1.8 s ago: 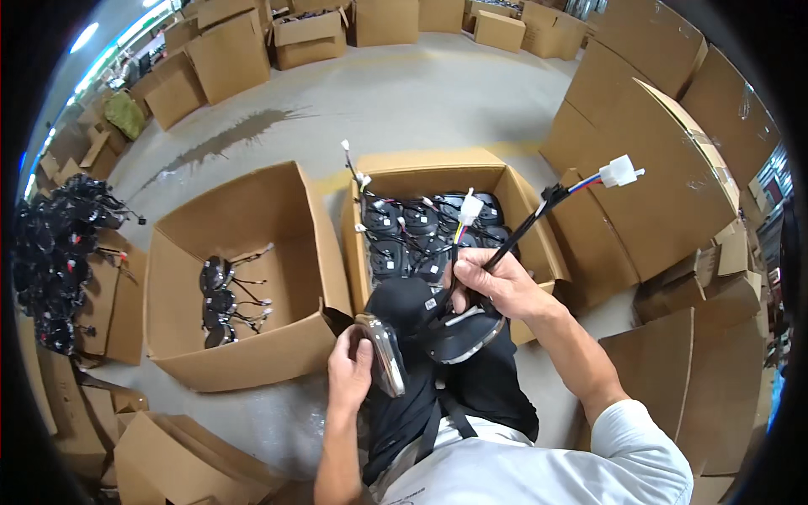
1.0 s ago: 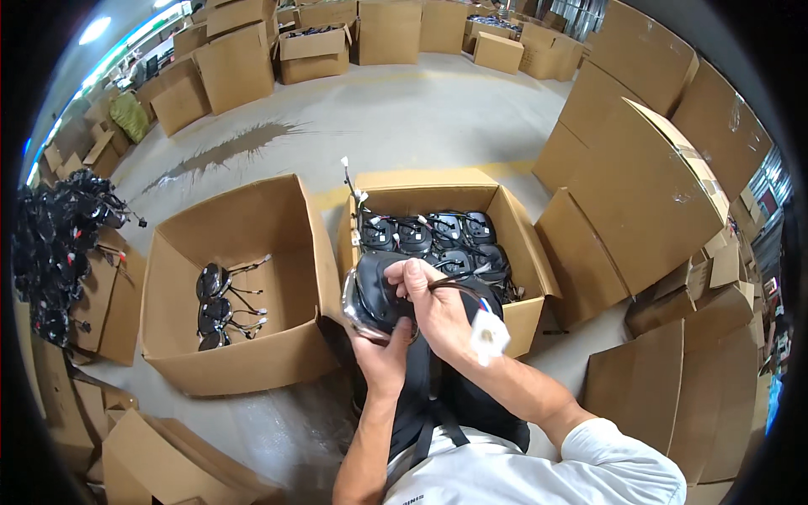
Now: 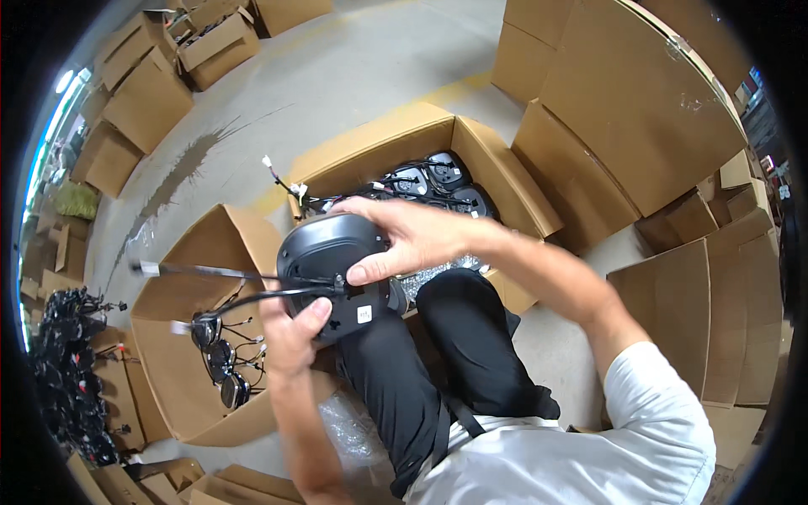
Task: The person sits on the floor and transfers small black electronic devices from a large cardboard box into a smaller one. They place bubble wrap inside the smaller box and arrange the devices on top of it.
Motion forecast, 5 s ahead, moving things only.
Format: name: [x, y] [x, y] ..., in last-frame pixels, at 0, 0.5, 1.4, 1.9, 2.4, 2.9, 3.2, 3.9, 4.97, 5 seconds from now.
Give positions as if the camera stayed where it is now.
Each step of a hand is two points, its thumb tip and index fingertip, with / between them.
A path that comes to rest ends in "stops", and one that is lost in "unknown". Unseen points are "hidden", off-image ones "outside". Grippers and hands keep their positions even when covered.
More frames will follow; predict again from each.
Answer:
black device with cables: [332, 276] [438, 258] [404, 278] stops
black device with cables: hidden hidden hidden hidden [240, 396] [241, 327] [355, 358] [385, 333] [377, 387] [374, 382]
black device with chrome rim: hidden hidden hidden hidden [241, 372] [220, 398] [323, 453] [329, 372] [284, 346] [294, 345]
left hand: [328, 302]/[312, 252] [317, 292]/[311, 268] [270, 402]/[268, 397] [289, 410]/[284, 408] [225, 364]/[226, 376] [116, 356]/[141, 375] [204, 358]/[228, 389] [301, 379]/[304, 363] [284, 368]/[282, 342] [288, 366]/[287, 340]
right hand: [358, 282]/[339, 224] [446, 265]/[454, 264] [473, 265]/[477, 259] [465, 265]/[468, 258] [452, 266]/[459, 263] [401, 249]/[395, 243] [266, 431]/[260, 399] [391, 276]/[379, 300] [379, 324]/[357, 318] [376, 322]/[356, 316]

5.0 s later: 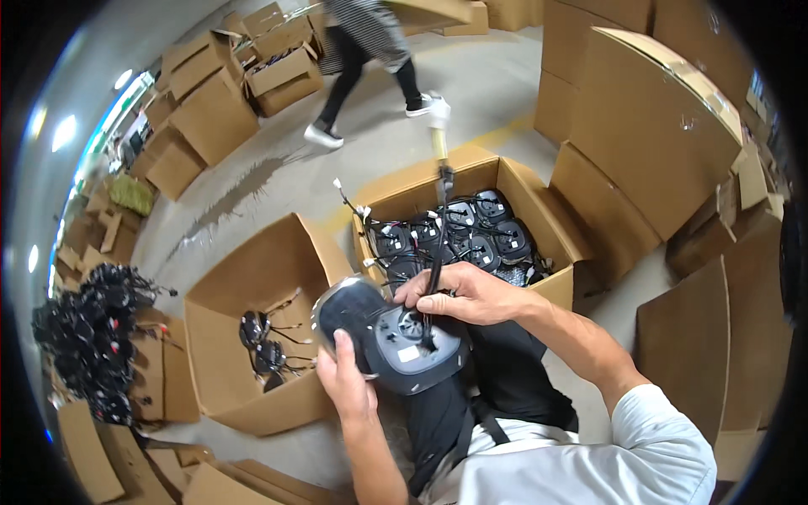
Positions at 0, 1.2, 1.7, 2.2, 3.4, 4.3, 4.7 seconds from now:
black device with cables: [414, 345] [417, 332] [432, 358] [352, 357] [497, 246] [512, 282] [509, 284]
left hand: [342, 333]/[343, 316] [376, 387]/[366, 354] [421, 380]/[414, 353] [314, 379]/[324, 337] [496, 243]/[494, 238] [510, 276]/[502, 264] [501, 282]/[499, 272]
right hand: [422, 291]/[406, 291] [360, 374]/[343, 350] [432, 341]/[427, 312] [463, 303]/[462, 291] [541, 230]/[550, 225] stops

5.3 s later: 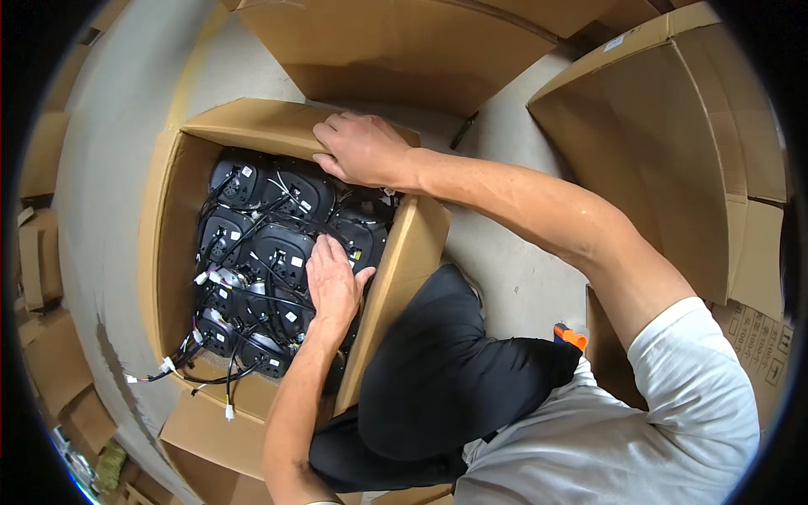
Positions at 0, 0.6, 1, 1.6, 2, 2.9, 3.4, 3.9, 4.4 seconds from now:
left hand: [366, 268]/[331, 237] [363, 260]/[349, 232] [359, 251]/[348, 222] [245, 370]/[235, 370] [262, 357]/[263, 364] [202, 349]/[193, 341] [254, 339]/[227, 351] [299, 429]/[296, 417] [424, 434]/[428, 440]
right hand: [318, 160]/[327, 141] [319, 159]/[329, 140] [323, 153]/[325, 131] [326, 149]/[332, 132] [324, 148]/[330, 130] [326, 149]/[334, 131] [335, 147]/[336, 126] [327, 135]/[323, 119] [339, 128]/[341, 106]

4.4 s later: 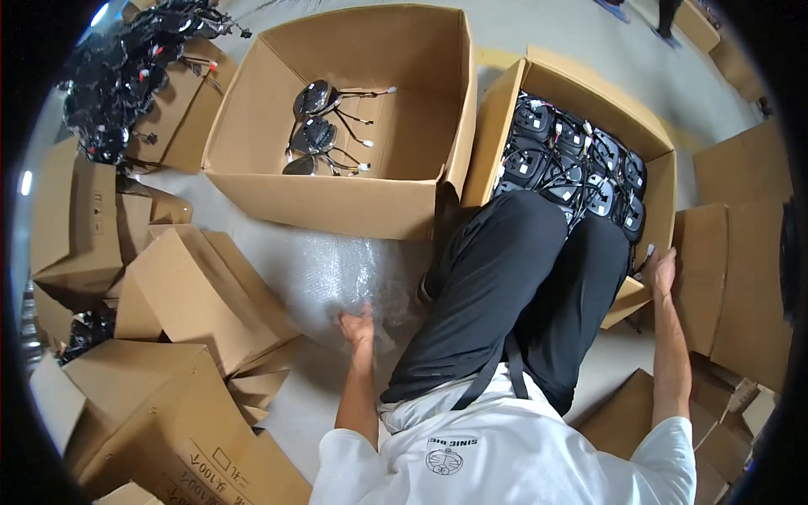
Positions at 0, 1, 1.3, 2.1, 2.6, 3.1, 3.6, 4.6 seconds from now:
bubble wrap sheet: [353, 278] [351, 288] [394, 279] [469, 193] [548, 232] [641, 61] [593, 178] [574, 173]
left hand: [369, 304]/[353, 308] [291, 286]/[307, 286] [303, 295]/[299, 291] [324, 242]/[319, 231] [548, 286]/[540, 251] outside [513, 177]/[513, 177] [356, 275]/[354, 274]
right hand: [655, 250]/[663, 251] [353, 320]/[336, 287] [407, 245]/[403, 226] [635, 162]/[620, 130] [655, 196]/[655, 165] unknown

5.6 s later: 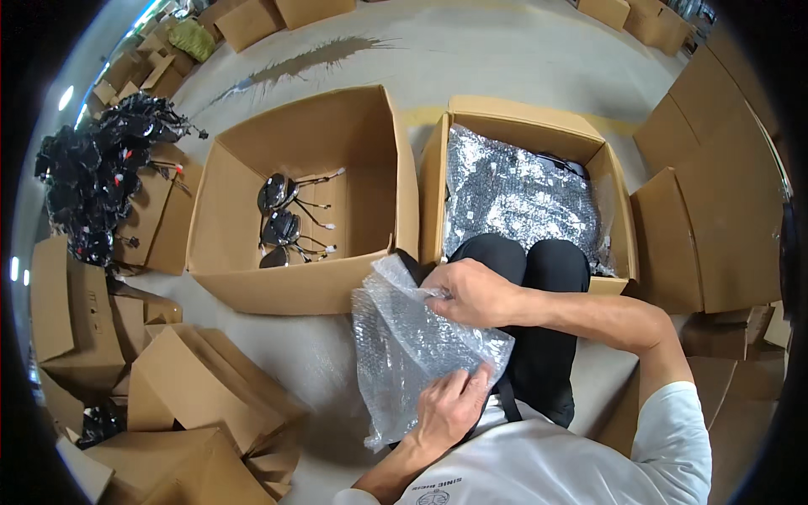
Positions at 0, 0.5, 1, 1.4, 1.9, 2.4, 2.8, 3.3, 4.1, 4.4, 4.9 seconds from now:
bubble wrap sheet: [417, 351] [517, 241] [521, 122] [553, 209] [548, 171] [534, 177] [544, 206] [519, 211] [525, 208] stops
black device with cables: [280, 229] [280, 229] [280, 229] [280, 229] [280, 229] [280, 229] [280, 229] [280, 229] [280, 229] [281, 229] [322, 212]
left hand: [485, 387]/[483, 367] [419, 260]/[421, 252] [510, 5]/[507, 4] [576, 265]/[601, 246] [461, 167]/[466, 162] [452, 221]/[456, 218] [516, 212]/[507, 177] [488, 214]/[477, 179] [296, 244]/[300, 234] [313, 252]/[313, 249] [287, 165]/[292, 179]
right hand: [430, 305]/[423, 291] [647, 195]/[623, 190] [624, 173]/[611, 170] [645, 197]/[607, 196] [633, 136]/[626, 125] [619, 211]/[623, 199] [576, 207]/[586, 181] [553, 213]/[569, 197] [571, 257]/[573, 264] [574, 261]/[576, 267] [562, 254]/[568, 265]

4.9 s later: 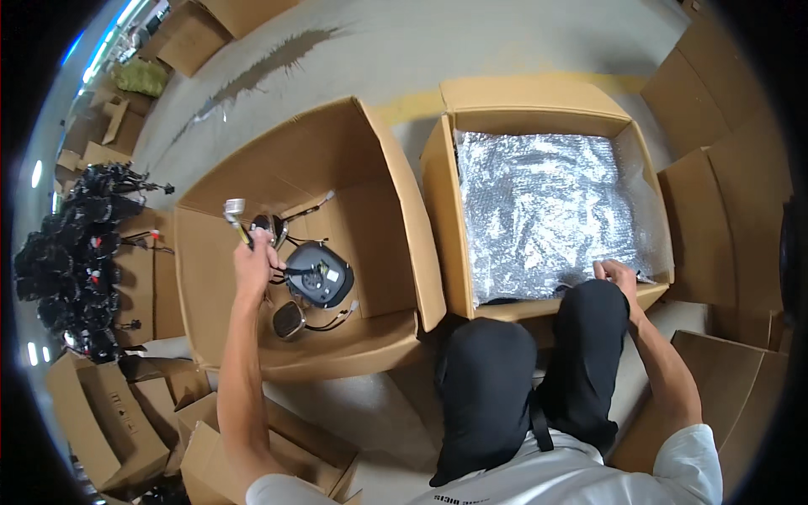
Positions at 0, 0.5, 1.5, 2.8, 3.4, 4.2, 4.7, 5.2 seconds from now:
black device with cables: [318, 275] [494, 323] [501, 146] [478, 165] stops
black device with cables: hidden hidden [510, 275] [533, 157] [528, 164] stops
black device with chrome rim: [288, 319] [288, 319] [288, 319] [288, 319] [288, 319] [279, 312] [473, 238] [585, 166]
left hand: [260, 229]/[271, 241] [115, 113]/[377, 101] [407, 224]/[453, 210] [455, 217]/[434, 192] [391, 251]/[395, 244] [280, 303]/[281, 294] [429, 237]/[416, 180] [264, 255]/[262, 256]
right hand: [597, 265]/[603, 275] [551, 224]/[486, 229] [519, 127]/[512, 125] [539, 139]/[540, 128] [584, 241]/[588, 228] [613, 271]/[614, 282] [491, 243]/[476, 200] [589, 185]/[589, 191]

